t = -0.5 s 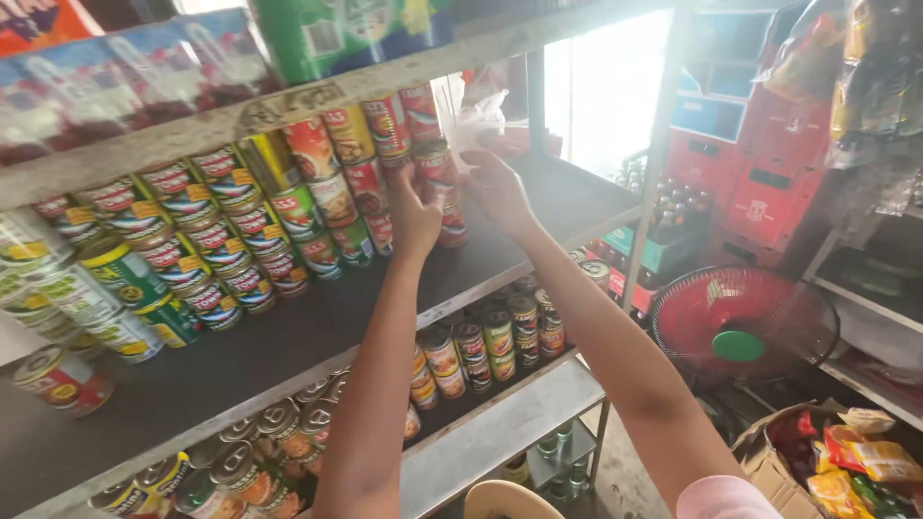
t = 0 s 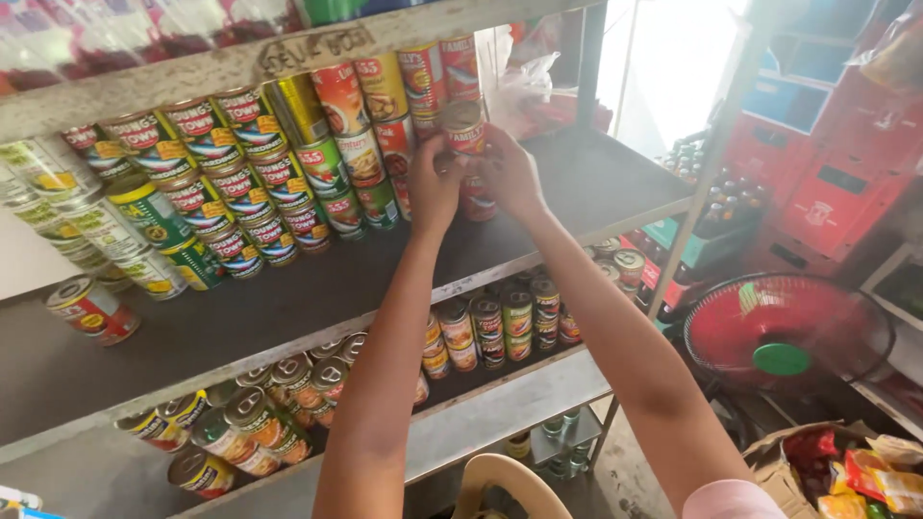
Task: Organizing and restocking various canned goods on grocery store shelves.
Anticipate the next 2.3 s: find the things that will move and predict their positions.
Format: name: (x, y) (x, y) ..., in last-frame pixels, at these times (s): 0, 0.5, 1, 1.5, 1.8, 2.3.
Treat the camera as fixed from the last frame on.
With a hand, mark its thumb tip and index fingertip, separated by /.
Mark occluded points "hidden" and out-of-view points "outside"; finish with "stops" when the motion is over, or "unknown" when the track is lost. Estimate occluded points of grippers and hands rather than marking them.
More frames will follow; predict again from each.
stack of two red Family sardine cans: (466, 144) (256, 172) (37, 251) (32, 263) (33, 259) outside
left hand: (462, 160)/(443, 138) (274, 176)/(239, 143) (66, 255)/(48, 230) (85, 276)/(42, 249) (84, 277)/(48, 267) (383, 150)/(397, 121)
right hand: (473, 161)/(482, 126) (291, 180)/(298, 135) (90, 259)/(72, 220) (109, 261)/(88, 228) (104, 268)/(83, 233) (404, 183)/(408, 127)

